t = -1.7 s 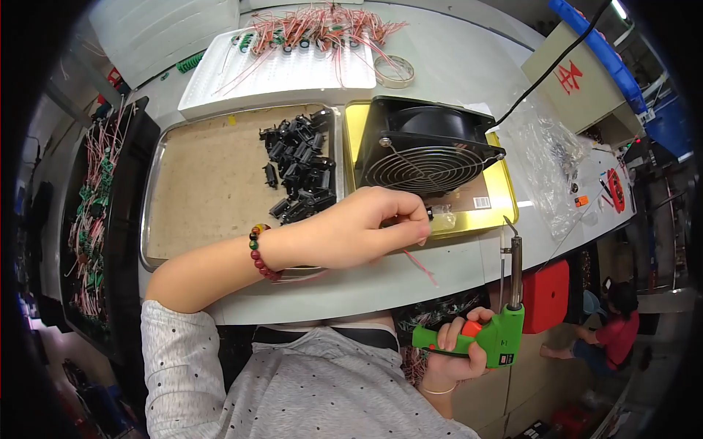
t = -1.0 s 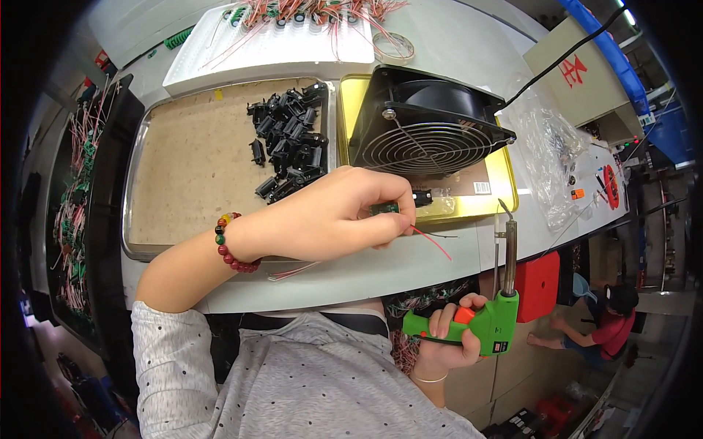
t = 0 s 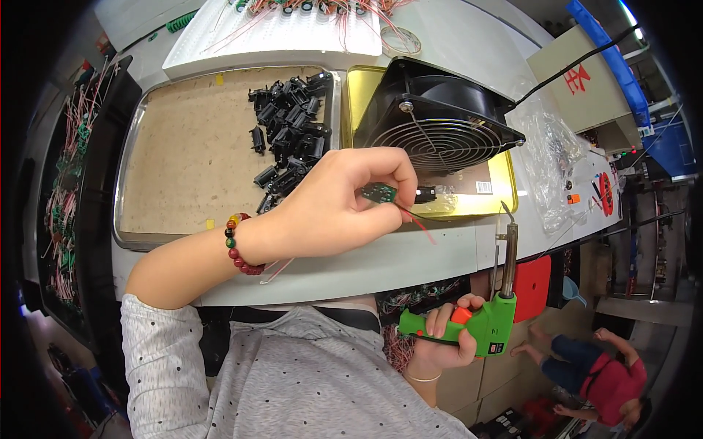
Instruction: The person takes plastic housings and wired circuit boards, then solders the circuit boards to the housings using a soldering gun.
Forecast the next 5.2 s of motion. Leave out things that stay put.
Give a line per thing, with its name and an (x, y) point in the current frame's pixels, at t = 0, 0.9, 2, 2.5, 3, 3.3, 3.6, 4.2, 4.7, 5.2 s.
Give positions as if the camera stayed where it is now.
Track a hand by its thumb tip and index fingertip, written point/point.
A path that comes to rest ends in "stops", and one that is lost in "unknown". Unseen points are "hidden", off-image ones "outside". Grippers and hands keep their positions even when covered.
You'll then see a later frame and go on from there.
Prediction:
green circuit board with wires: (379, 193) (388, 190) hidden hidden hidden hidden hidden hidden hidden (407, 158)
left hand: (397, 211)/(403, 203) (394, 198)/(395, 191) (406, 186)/(404, 180) (409, 186)/(409, 179) (410, 186)/(407, 179) (411, 184)/(408, 179) (410, 184)/(407, 180) (409, 183)/(406, 177) (382, 210)/(393, 200) (388, 188)/(389, 182)

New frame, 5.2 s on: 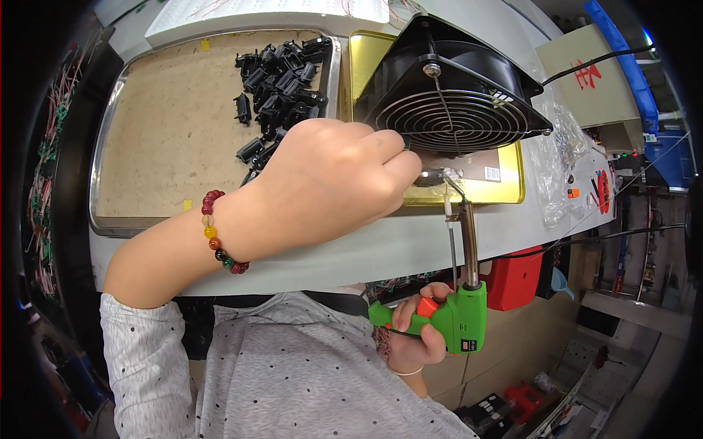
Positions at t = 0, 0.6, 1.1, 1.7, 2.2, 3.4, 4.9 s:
green soldering gun: (462, 316) (457, 310) (457, 308) (466, 318) (465, 312) (473, 306) (485, 314)
green circuit board with wires: (405, 143) hidden hidden hidden hidden (210, 220) hidden
right hand: (428, 329)/(436, 287) (423, 322)/(427, 284) (424, 321)/(430, 282) (432, 331)/(438, 291) (438, 328)/(438, 286) (451, 320)/(453, 280) (461, 326)/(467, 286)

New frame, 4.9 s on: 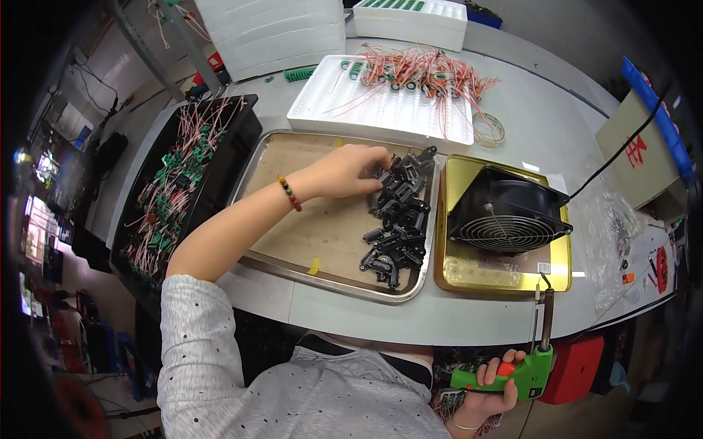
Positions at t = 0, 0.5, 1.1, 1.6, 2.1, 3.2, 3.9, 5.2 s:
black plastic housing: (384, 175) (341, 163) (372, 189) (465, 263) stops
black plastic housing: (377, 203) (377, 203) (377, 203) (377, 203) (377, 203) (354, 209) (343, 227) (494, 268)
left hand: (377, 187)/(382, 170) (332, 179)/(340, 173) (361, 198)/(363, 184) (450, 268)/(457, 254) (455, 274)/(458, 261) (353, 210)/(355, 205) (340, 225)/(348, 213) (478, 276)/(486, 267)

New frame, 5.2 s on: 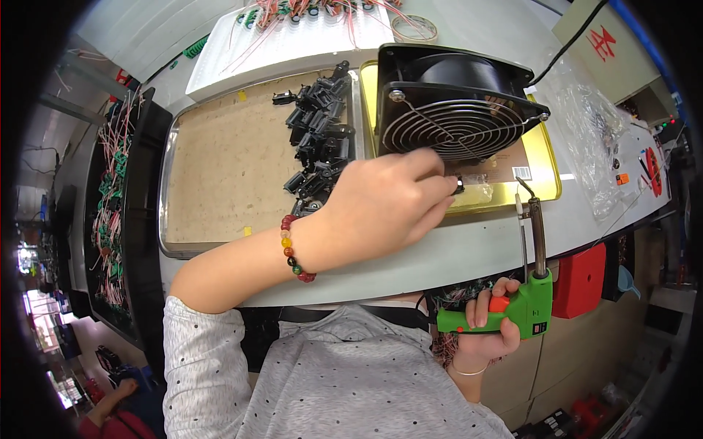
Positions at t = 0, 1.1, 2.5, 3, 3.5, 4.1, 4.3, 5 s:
green soldering gun: (531, 304) (548, 310) (511, 311) (506, 316) (510, 318) (516, 318) (523, 324) (523, 317)
green circuit board with wires: hidden outside hidden hidden (52, 182) (125, 167) (170, 137) (234, 150)
left hand: (438, 201)/(446, 187) (257, 2)/outside unknown
right hand: (509, 322)/(511, 282) (520, 329)/(533, 285) (477, 332)/(489, 288) (471, 340)/(476, 290) (476, 341)/(480, 293) (486, 338)/(493, 292) (497, 340)/(509, 296) (499, 334)/(510, 290)

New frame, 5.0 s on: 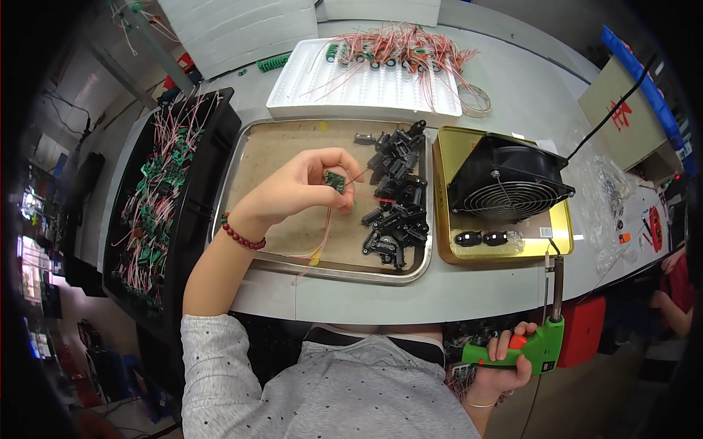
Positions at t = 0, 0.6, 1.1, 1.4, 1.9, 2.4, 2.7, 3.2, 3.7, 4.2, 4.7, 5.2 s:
green circuit board with wires: (335, 181) (467, 276) (444, 222) (440, 227) (447, 218) (459, 218) (461, 218) (466, 220) stops
left hand: (352, 190)/(358, 186) (480, 304)/(469, 296) (462, 235)/(455, 234) (451, 238)/(446, 229) (463, 231)/(451, 232) (477, 230)/(462, 233) (478, 229)/(464, 231) (483, 231)/(471, 232) stops
right hand: (522, 357)/(531, 324) (522, 357)/(529, 321) (522, 359)/(528, 326) (512, 365)/(518, 330) (508, 368)/(511, 329) (511, 360)/(511, 326) (512, 358)/(512, 324) (510, 352)/(510, 325) (513, 352)/(512, 324) (515, 356)/(515, 326) (522, 354)/(519, 325) (525, 356)/(519, 324)

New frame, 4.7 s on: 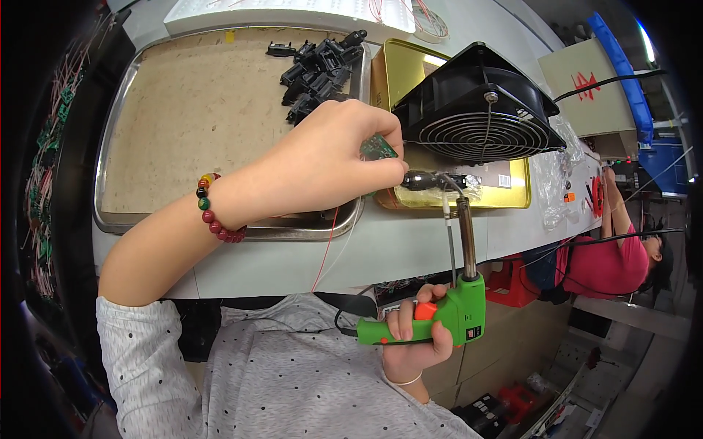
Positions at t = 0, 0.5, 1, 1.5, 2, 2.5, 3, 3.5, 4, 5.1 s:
green circuit board with wires: (378, 148) (376, 149) (372, 149) (369, 149) (373, 137) (376, 125) hidden hidden hidden hidden
left hand: (398, 167)/(381, 165) (394, 168)/(379, 165) (388, 168)/(372, 171) (385, 171)/(369, 167) (363, 183)/(380, 171) (376, 175)/(374, 172) (372, 173)/(367, 168) (373, 173)/(368, 169) unknown
right hand: (442, 325)/(439, 287) (445, 327)/(440, 286) (445, 325)/(439, 284) (446, 325)/(440, 285) (447, 327)/(441, 287) (437, 334)/(439, 284) (429, 329)/(432, 284) (427, 327)/(428, 285) (424, 330)/(429, 286) (430, 328)/(429, 285)

